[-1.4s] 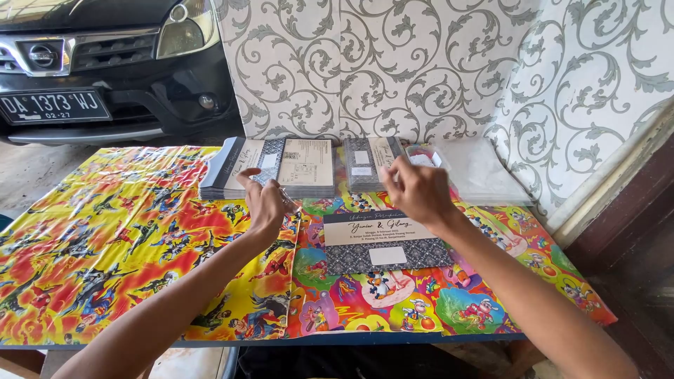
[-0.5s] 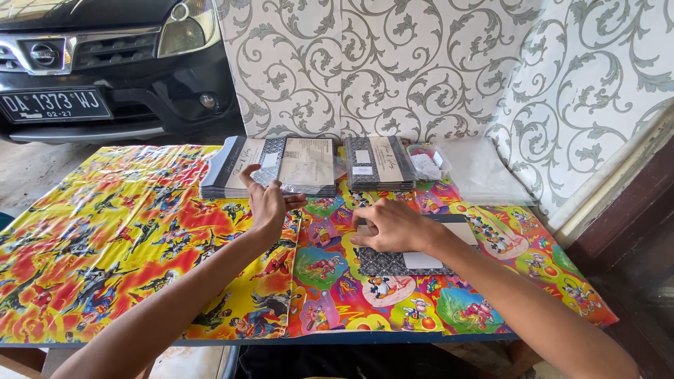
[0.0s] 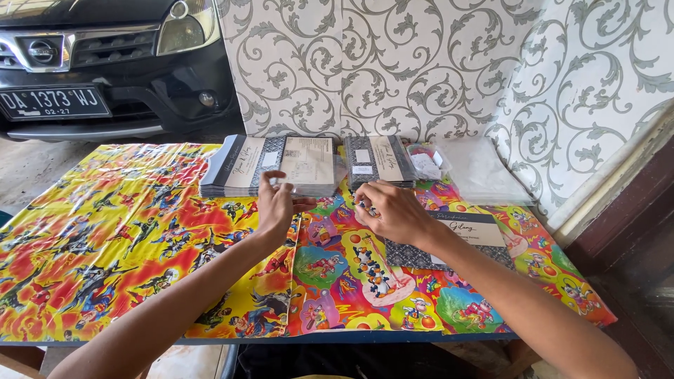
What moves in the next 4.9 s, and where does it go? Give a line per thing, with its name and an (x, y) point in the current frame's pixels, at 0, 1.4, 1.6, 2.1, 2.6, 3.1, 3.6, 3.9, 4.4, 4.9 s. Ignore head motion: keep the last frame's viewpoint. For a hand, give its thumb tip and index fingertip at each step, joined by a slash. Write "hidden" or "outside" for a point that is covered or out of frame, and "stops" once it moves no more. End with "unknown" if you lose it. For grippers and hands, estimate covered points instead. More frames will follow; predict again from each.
navy and cream invitation card: (447, 242) (447, 242) (447, 242) (447, 242) (447, 242) (447, 242) (447, 242) (447, 242) (460, 246) (462, 246)
clear plastic sleeve: (321, 177) (321, 185) (322, 184) (322, 187) (321, 187) (320, 191) (323, 196) stops
left hand: (288, 187)/(282, 173) (338, 205)/(332, 191) (335, 202)/(330, 187) (337, 202)/(333, 190) (332, 204)/(326, 187) (319, 201)/(332, 206) (329, 223)/(332, 217) stops
right hand: (361, 210)/(360, 206) (353, 202)/(354, 196) (355, 199)/(356, 196) (356, 198)/(355, 189) (358, 202)/(359, 200) (363, 204)/(359, 205) (366, 214)/(362, 208) (372, 214)/(364, 209) (375, 206)/(368, 203) (352, 218)/(350, 216)

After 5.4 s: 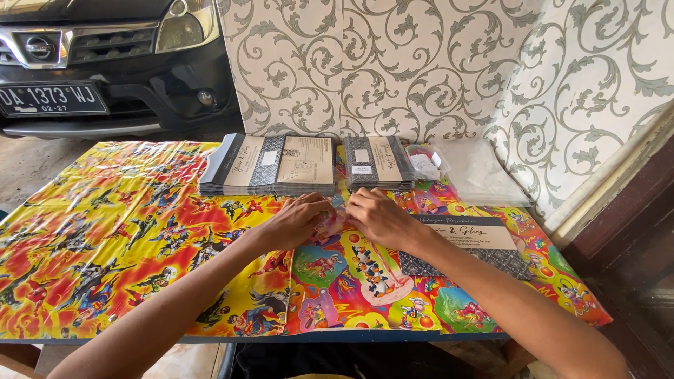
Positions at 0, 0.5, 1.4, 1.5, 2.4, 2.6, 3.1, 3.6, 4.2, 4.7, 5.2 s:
clear plastic sleeve: (319, 197) (319, 194) (317, 198) (318, 197) (314, 198) (310, 199) (309, 200) (314, 201) (318, 198) (319, 198) (336, 194)
left hand: (324, 216)/(331, 219) (313, 224)/(333, 216) (313, 227)/(329, 214) (315, 216)/(331, 209) (329, 224)/(344, 208) (329, 221)/(344, 209) (342, 230)/(346, 210) (346, 241)/(352, 214) (342, 245)/(352, 217) (340, 247)/(349, 219) (344, 229)/(341, 192)
right hand: (347, 221)/(351, 220) (365, 218)/(350, 222) (364, 222)/(347, 225) (361, 223)/(344, 227) (367, 214)/(360, 216) (370, 222)/(365, 221) (369, 221)/(367, 224) (368, 210)/(371, 203) (371, 213)/(372, 207) (367, 219)/(371, 214) (371, 192)/(371, 189)

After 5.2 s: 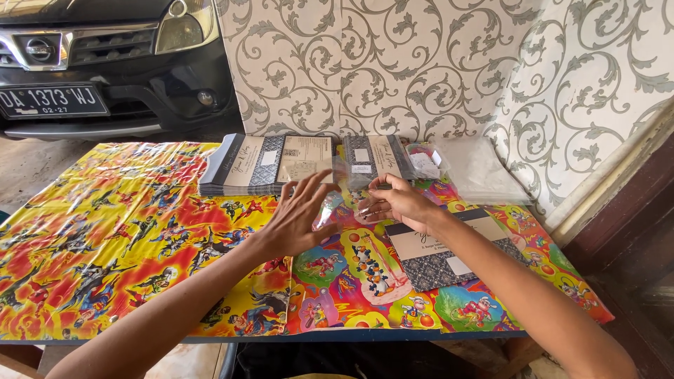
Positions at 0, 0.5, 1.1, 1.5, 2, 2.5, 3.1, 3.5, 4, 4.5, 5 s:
clear plastic sleeve: (335, 194) (343, 189) (341, 187) (341, 184) (341, 182) (342, 186) (347, 190) (349, 189) (351, 192) (356, 195) (356, 198)
left hand: (343, 228)/(340, 192) (311, 182)/(301, 186) (314, 199)/(296, 178) (308, 180)/(299, 177) (312, 199)/(290, 171) (318, 205)/(304, 170) (320, 220)/(316, 177) (315, 210)/(310, 170) (320, 216)/(329, 170) (321, 228)/(334, 180) (321, 229)/(340, 186)
right hand: (370, 191)/(370, 189) (374, 182)/(378, 172) (366, 195)/(380, 177) (368, 188)/(380, 174) (368, 195)/(374, 174) (371, 200)/(373, 183) (375, 210)/(369, 194) (375, 206)/(374, 188) (377, 210)/(374, 201) (378, 216)/(373, 211) (378, 215)/(374, 211)

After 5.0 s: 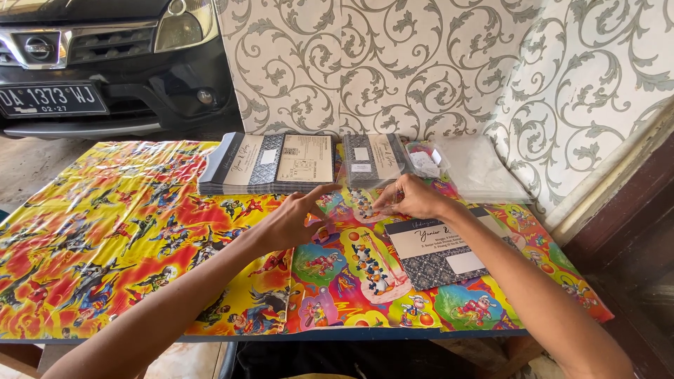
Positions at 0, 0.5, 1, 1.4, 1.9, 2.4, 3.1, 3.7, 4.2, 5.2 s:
clear plastic sleeve: (356, 197) (356, 197) (356, 196) (357, 192) (363, 188) (364, 186) (366, 191) (363, 190) (356, 187) (349, 188)
left hand: (321, 227)/(340, 185) (328, 229)/(331, 169) (326, 234)/(335, 178) (325, 236)/(335, 179) (325, 234)/(335, 182) (322, 228)/(333, 183) (316, 220)/(321, 201) (330, 222)/(344, 219) (334, 226)/(348, 221) (327, 225)/(339, 222)
right hand: (378, 213)/(374, 210) (405, 205)/(376, 212) (406, 204)/(380, 215) (385, 193)/(369, 195) (379, 214)/(361, 215) (384, 189)/(371, 171) (379, 198)/(366, 170) (372, 193)/(364, 183) (378, 186)/(374, 170) (374, 186)/(372, 176)

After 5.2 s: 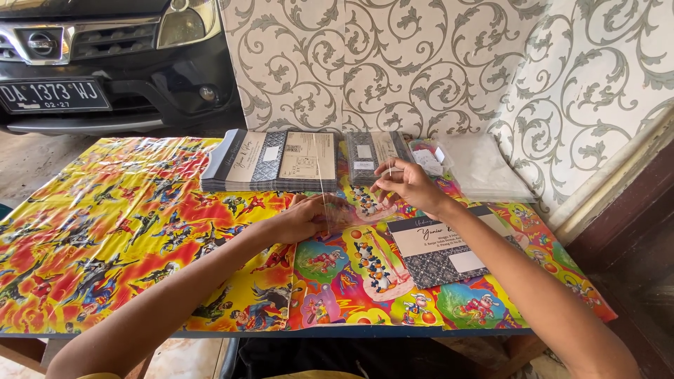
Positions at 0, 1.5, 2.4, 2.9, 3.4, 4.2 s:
navy and cream invitation card: (456, 244) (456, 244) (457, 246) (451, 246) (434, 249) (429, 254)
clear plastic sleeve: (352, 186) (342, 185) stops
left hand: (329, 223)/(340, 220) (315, 180)/(319, 187) (340, 216)/(342, 201) (338, 215)/(340, 202) (336, 217)/(339, 201) (339, 218)/(339, 209)
right hand: (377, 184)/(375, 174) (378, 191)/(383, 164) (430, 229)/(409, 199) (423, 234)/(411, 212) (401, 223)/(397, 220) (395, 233)/(386, 224)

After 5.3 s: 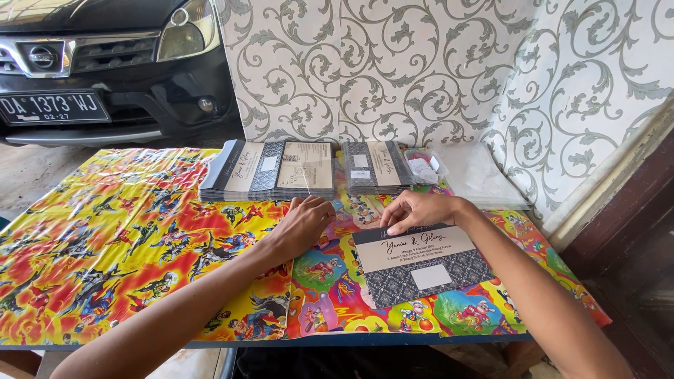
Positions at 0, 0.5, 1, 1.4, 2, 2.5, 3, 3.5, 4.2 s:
navy and cream invitation card: (421, 261) (422, 261) (422, 261) (416, 255) (405, 248) (394, 252) (388, 255) (390, 262) (385, 260)
left hand: (332, 218)/(331, 218) (329, 216)/(339, 217) (330, 218)/(334, 221) (330, 219)/(337, 215) (331, 220)/(336, 215) (330, 220)/(336, 215) (331, 220)/(335, 217) (332, 223)/(335, 221) (322, 218)/(318, 206)
right hand: (388, 235)/(381, 233) (387, 236)/(381, 233) (388, 236)/(381, 233) (385, 229)/(379, 227) (385, 216)/(377, 217) (388, 213)/(385, 215) (389, 215)/(386, 216) (393, 218)/(396, 227) (391, 219)/(394, 227)

